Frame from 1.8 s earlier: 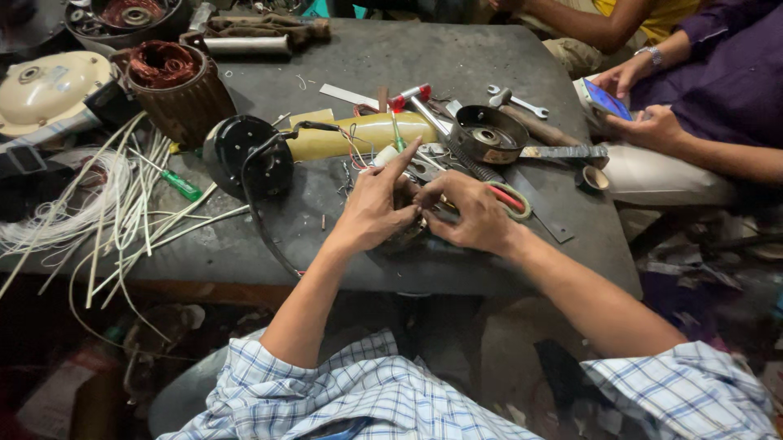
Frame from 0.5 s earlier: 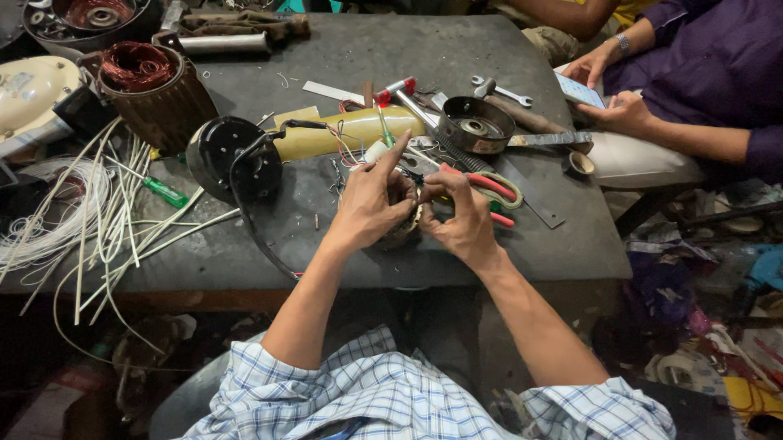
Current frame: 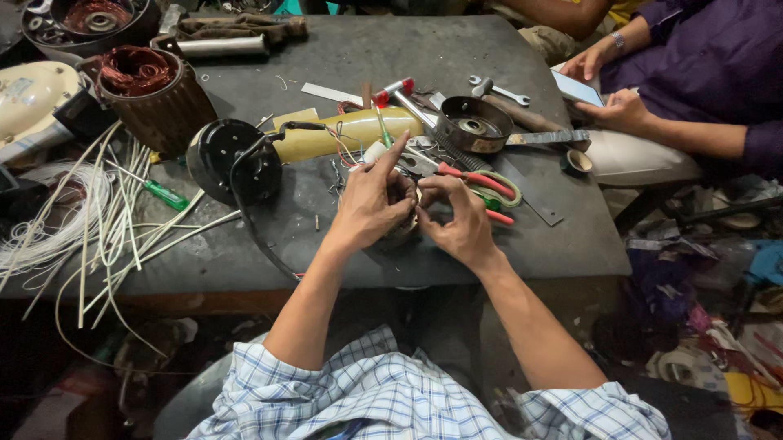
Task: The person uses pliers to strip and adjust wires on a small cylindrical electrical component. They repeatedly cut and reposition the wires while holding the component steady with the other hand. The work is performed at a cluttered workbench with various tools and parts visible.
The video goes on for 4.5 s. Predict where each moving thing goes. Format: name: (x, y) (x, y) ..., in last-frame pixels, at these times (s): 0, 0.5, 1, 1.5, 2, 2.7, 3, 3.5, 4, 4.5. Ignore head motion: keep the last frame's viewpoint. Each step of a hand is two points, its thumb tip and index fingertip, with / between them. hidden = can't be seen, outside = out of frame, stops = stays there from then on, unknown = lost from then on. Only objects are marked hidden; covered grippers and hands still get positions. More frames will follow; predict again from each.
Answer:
right hand: (415, 211)/(424, 180) (413, 211)/(421, 181) (415, 215)/(427, 188) (417, 213)/(419, 197) (424, 209)/(433, 199) (420, 210)/(430, 193) (420, 206)/(433, 199) (429, 214)/(434, 193) (422, 206)/(422, 192) (424, 199)/(430, 189)

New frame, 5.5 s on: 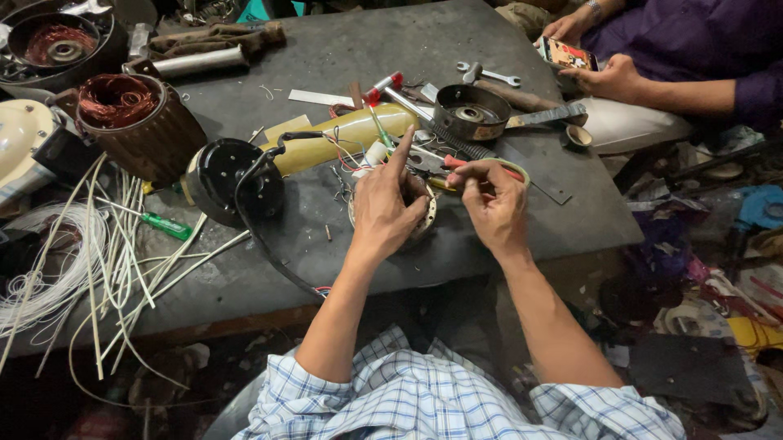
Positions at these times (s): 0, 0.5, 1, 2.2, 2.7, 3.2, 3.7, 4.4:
right hand: (467, 178)/(459, 172) (439, 201)/(439, 190) (438, 196)/(445, 182) (439, 204)/(446, 191) (441, 203)/(448, 180) (442, 198)/(451, 176) (444, 211)/(447, 184) (439, 209)/(451, 198)

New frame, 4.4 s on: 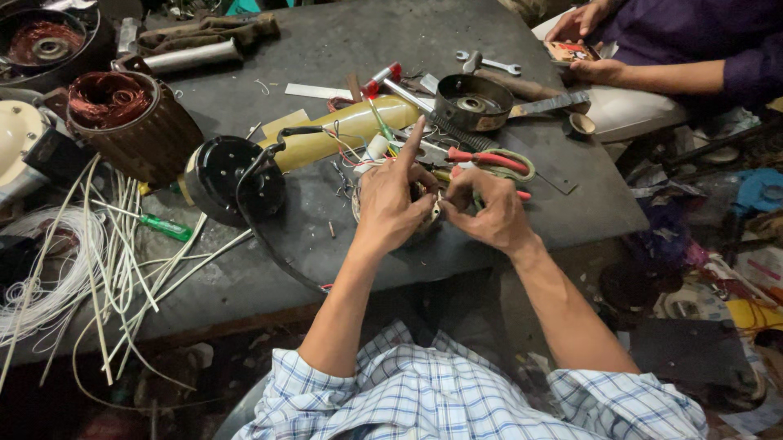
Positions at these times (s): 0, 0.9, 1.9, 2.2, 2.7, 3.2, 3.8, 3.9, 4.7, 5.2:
left hand: (429, 201)/(421, 118) (430, 202)/(431, 126) (434, 201)/(438, 133) (429, 199)/(432, 133) (430, 201)/(429, 132) (431, 201)/(428, 134) (426, 193)/(420, 133) (411, 199)/(400, 139) (409, 231)/(394, 175) (420, 234)/(403, 185)
right hand: (442, 204)/(454, 192) (439, 205)/(454, 194) (445, 208)/(456, 198) (448, 205)/(458, 197) (461, 208)/(469, 192) (443, 212)/(452, 187) (476, 222)/(475, 206) (471, 229)/(469, 212) (477, 223)/(481, 196) (516, 163)/(508, 164)

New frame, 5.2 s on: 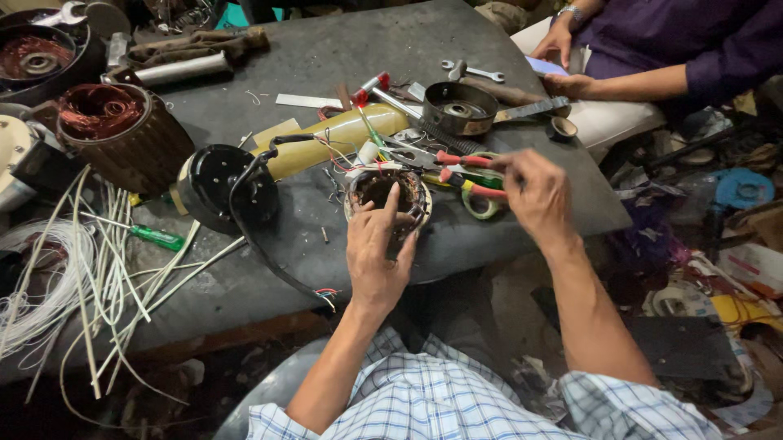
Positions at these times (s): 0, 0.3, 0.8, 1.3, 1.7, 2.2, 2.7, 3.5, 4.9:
red-handled pliers: (454, 167) (455, 171) (470, 141) (469, 142) (469, 142) (469, 142) (469, 142) (469, 142) (472, 134)
small round motor stator with copper windings: (389, 205) (389, 205) (389, 205) (389, 205) (403, 197) (398, 204) (392, 205) (392, 203) (397, 200)
left hand: (413, 234)/(395, 186) (420, 238)/(400, 191) (441, 199)/(427, 142) (403, 245)/(421, 175) (418, 234)/(418, 153) (433, 224)/(426, 138) (447, 193)/(442, 182) (447, 202)/(443, 185) (439, 198)/(445, 165)
right hand: (503, 164)/(496, 164) (473, 200)/(469, 161) (492, 139)/(492, 134) (487, 156)/(486, 143) (473, 212)/(468, 180) (431, 204)/(433, 188) (440, 190)/(446, 179) (497, 166)/(496, 152) (474, 155)/(482, 136)

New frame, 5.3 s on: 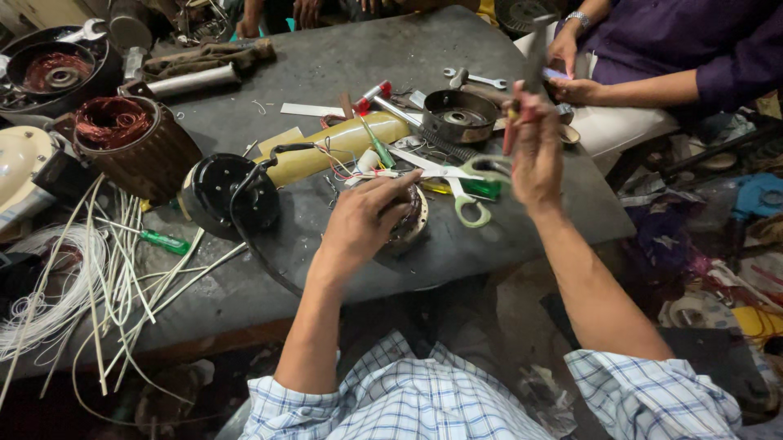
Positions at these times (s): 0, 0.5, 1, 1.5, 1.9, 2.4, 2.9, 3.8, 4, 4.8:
red-handled pliers: (526, 108) (520, 222) (446, 283) (445, 274) (446, 270) stops
left hand: (407, 209)/(418, 172) (415, 194)/(424, 143) (418, 197)/(420, 131) (420, 196)/(407, 119) (416, 198)/(408, 122) (409, 197)/(401, 123) (410, 198)/(376, 118) (413, 217)/(396, 144) stops
right hand: (530, 119)/(522, 96) (508, 258)/(512, 231) (463, 325)/(455, 302) (451, 321)/(445, 295) (458, 314)/(451, 293) (455, 315)/(446, 291) (450, 314)/(439, 290) (460, 314)/(454, 298) (463, 319)/(437, 294) (462, 322)/(442, 298)

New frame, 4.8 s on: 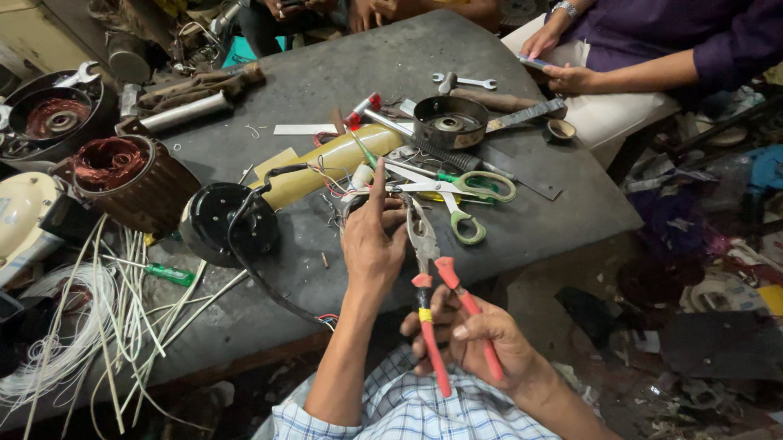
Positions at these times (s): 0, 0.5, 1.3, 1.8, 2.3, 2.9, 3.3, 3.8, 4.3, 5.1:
red-handled pliers: (437, 285) (462, 275) (481, 203) (481, 203) (481, 203) (481, 203) (481, 203) (469, 199) (475, 210) (480, 191)
left hand: (410, 224)/(379, 159) (415, 223)/(380, 161) (415, 223)/(381, 163) (416, 222)/(379, 160) (414, 223)/(382, 163) (415, 223)/(383, 160) (416, 220)/(386, 159) (420, 220)/(390, 155) (418, 219)/(397, 149) (421, 219)/(397, 149)
right hand: (463, 332)/(441, 308) (489, 319)/(463, 300) (430, 224)/(419, 207) (465, 186)/(459, 170) (427, 212)/(426, 200) (423, 224)/(423, 209) (436, 222)/(438, 209) (500, 223)/(495, 184) (504, 231)/(506, 197) (513, 204)/(501, 192)

